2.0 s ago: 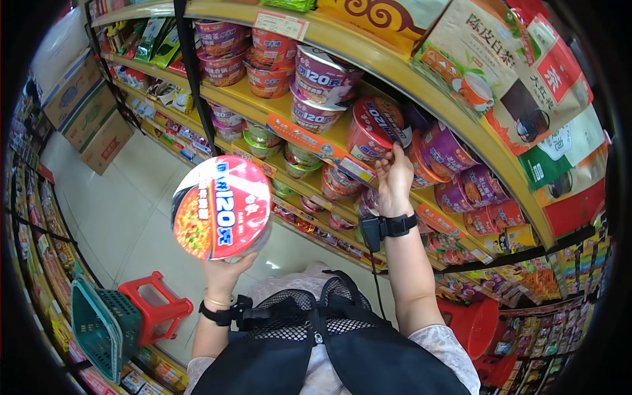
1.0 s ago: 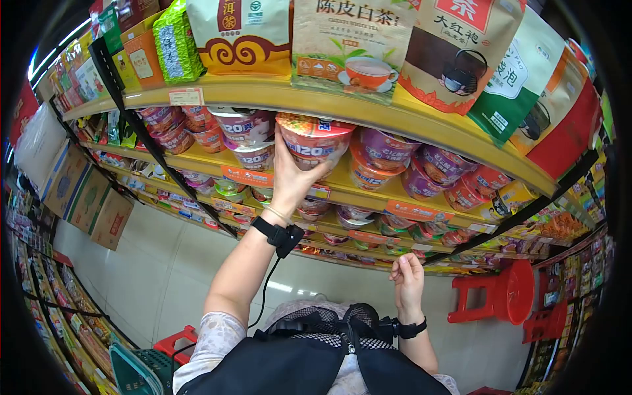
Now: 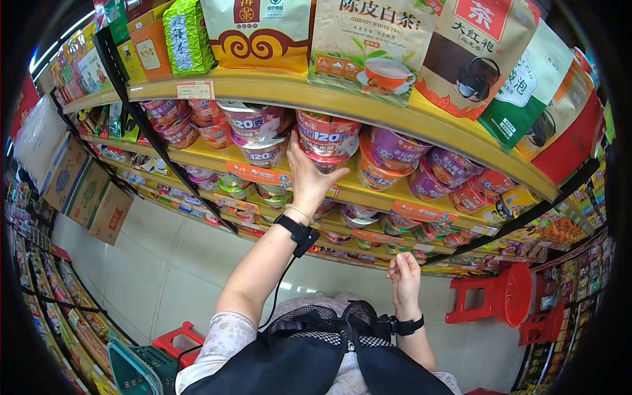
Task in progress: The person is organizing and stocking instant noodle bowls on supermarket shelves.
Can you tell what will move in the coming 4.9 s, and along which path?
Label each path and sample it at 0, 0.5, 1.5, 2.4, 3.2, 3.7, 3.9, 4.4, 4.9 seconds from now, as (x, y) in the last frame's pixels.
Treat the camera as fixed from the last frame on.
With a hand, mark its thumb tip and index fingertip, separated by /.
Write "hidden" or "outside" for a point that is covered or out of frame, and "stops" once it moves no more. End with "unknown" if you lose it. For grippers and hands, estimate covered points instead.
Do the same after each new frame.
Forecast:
left hand: (342, 165)/(294, 130) (333, 160)/(297, 128) (306, 155)/(287, 125) (319, 227)/(317, 202) (214, 124)/(220, 139) (204, 129)/(208, 138) (204, 133)/(209, 142) (180, 99)/(185, 108) (176, 96)/(181, 102)
right hand: (401, 253)/(397, 257) (398, 250)/(395, 252) (337, 182)/(358, 152) (358, 220)/(356, 212) (391, 263)/(385, 271) (396, 275)/(388, 284) (395, 271)/(388, 281) (396, 271)/(389, 280) (395, 276)/(389, 286)

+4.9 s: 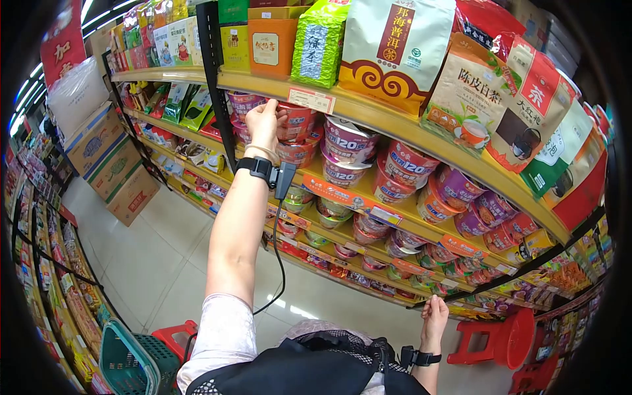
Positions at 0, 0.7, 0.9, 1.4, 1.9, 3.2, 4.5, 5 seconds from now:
orange-red instant noodle bowl: (297, 150) (297, 150) (297, 150) (298, 147) (311, 148) hidden hidden hidden
left hand: (275, 96)/(277, 102) (289, 122)/(271, 108) (300, 124)/(271, 104) (291, 142)/(259, 127) (405, 233)/(401, 231) (506, 221)/(512, 217) (552, 210)/(555, 199) (522, 284)/(527, 276)
right hand: (436, 293)/(429, 301) (437, 303)/(429, 311) (439, 312)/(432, 319) (441, 309)/(433, 316) (472, 348)/(464, 353) (502, 311)/(496, 315) (509, 341)/(504, 345) (511, 360)/(507, 364)

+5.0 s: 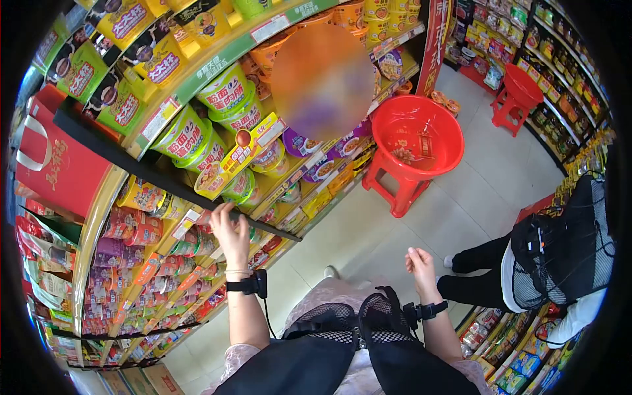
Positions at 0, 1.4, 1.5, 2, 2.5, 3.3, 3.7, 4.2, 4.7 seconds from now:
red instant noodle bowl: hidden (291, 177) (297, 181) (324, 169) (339, 171) (315, 259) (314, 271) (309, 265) (297, 250)
yellow instant noodle bowl: (270, 158) (270, 158) (270, 158) (270, 158) (270, 158) (270, 158) (292, 159) (303, 165) (333, 183)
left hand: (239, 215)/(230, 202) (267, 198)/(276, 187) (275, 207)/(282, 197) (310, 191)/(292, 185) (332, 195)/(301, 185) (294, 288)/(298, 268) (300, 300)/(301, 280) (296, 293)/(296, 273) (278, 276)/(281, 256)
right hand: (410, 246)/(406, 257) (315, 182)/(302, 149) (327, 186)/(309, 153) (344, 148)/(332, 152) (355, 148)/(341, 164) (320, 203)/(311, 208) (296, 155)/(297, 161) (319, 148)/(320, 155) (353, 158)/(344, 166)

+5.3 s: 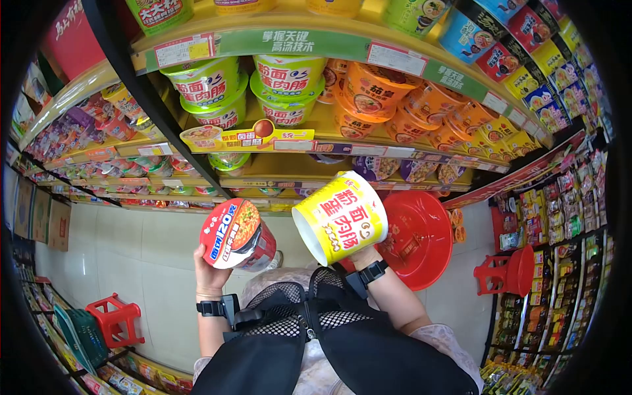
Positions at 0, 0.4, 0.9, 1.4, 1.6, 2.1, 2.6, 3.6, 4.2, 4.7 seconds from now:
red instant noodle bowl: (238, 236) (236, 241) (243, 243) (241, 241) (244, 240) (254, 240) (255, 233) (329, 235) (406, 238) (408, 251)
yellow instant noodle bowl: (340, 218) (327, 220) (338, 208) (339, 208) (347, 212) (319, 224) (337, 214) (407, 253) (400, 259) (400, 259)
left hand: (199, 242)/(220, 225) (201, 248)/(218, 231) (207, 250)/(223, 233) (207, 249)/(223, 233) (209, 248)/(225, 233) (230, 242)/(232, 225) (227, 238)/(231, 221) (293, 235)/(291, 218) (351, 229)/(343, 214) (308, 238)/(306, 226)
right hand: (351, 208)/(335, 203) (355, 207)/(338, 202) (358, 203)/(342, 197) (364, 203)/(344, 195) (364, 205)/(344, 198) (354, 199)/(341, 198) (367, 210)/(357, 206) (386, 240)/(381, 237) (415, 240)/(403, 237) (418, 247)/(417, 252)

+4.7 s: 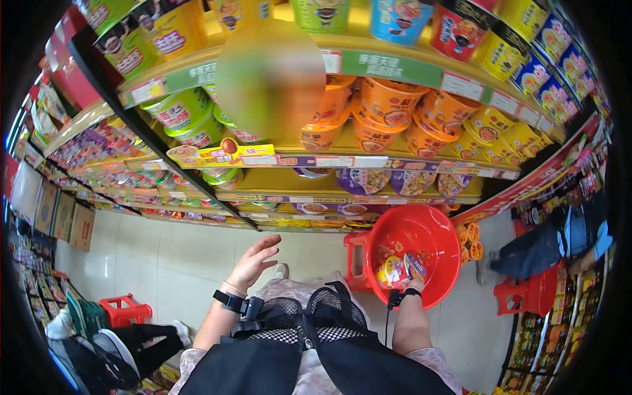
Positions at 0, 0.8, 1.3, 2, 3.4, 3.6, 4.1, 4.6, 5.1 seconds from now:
red instant noodle bowl: (407, 271) (424, 280) (418, 247) stops
green instant noodle bowl: (220, 176) (220, 176) (220, 176) (228, 191) (234, 219) (197, 236) (207, 303) (231, 359) (245, 362)
green instant noodle bowl: (234, 183) (234, 183) (234, 183) (234, 183) (217, 232) (215, 239) (211, 293) (227, 344) (226, 347)
left hand: (274, 245)/(279, 235) (218, 207)/(221, 200) (206, 167)/(212, 161) (209, 192)/(214, 184) (189, 230)/(193, 223) (189, 241)/(194, 234) (195, 296)/(201, 284) (215, 341)/(224, 326) (220, 338)/(228, 323)
right hand: (418, 267)/(418, 272) (410, 267)/(425, 269) (271, 181)/(272, 178) (260, 185)/(257, 181) (259, 215)/(259, 212) (219, 223)/(221, 221) (231, 302)/(230, 297) (259, 365)/(259, 348) (280, 366)/(275, 360)

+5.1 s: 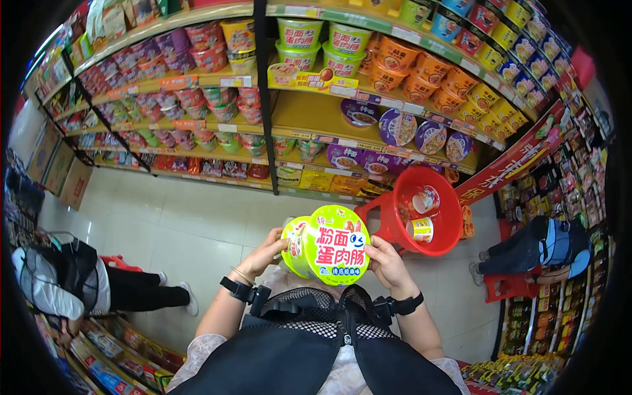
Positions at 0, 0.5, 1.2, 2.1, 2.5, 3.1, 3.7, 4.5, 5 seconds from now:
green instant noodle bowl: (331, 245) (344, 172) (335, 129) (333, 116) (309, 109) (297, 106) (299, 106) (300, 113) (298, 118)
green instant noodle bowl: (297, 244) (287, 158) (290, 101) (288, 89) stops
left hand: (288, 237)/(289, 230) (267, 170)/(275, 177) (280, 114)/(279, 112) (287, 123)/(286, 123) (288, 113)/(284, 110) (290, 107)/(285, 101) (290, 109)/(286, 101) (288, 120)/(285, 114) (286, 128)/(282, 117)
right hand: (367, 243)/(359, 242) (375, 180)/(367, 177) (355, 133)/(352, 134) (354, 113)/(350, 113) (330, 105)/(327, 104) (323, 104)/(318, 99) (323, 105)/(319, 101) (311, 122)/(313, 119) (314, 123)/(314, 117)

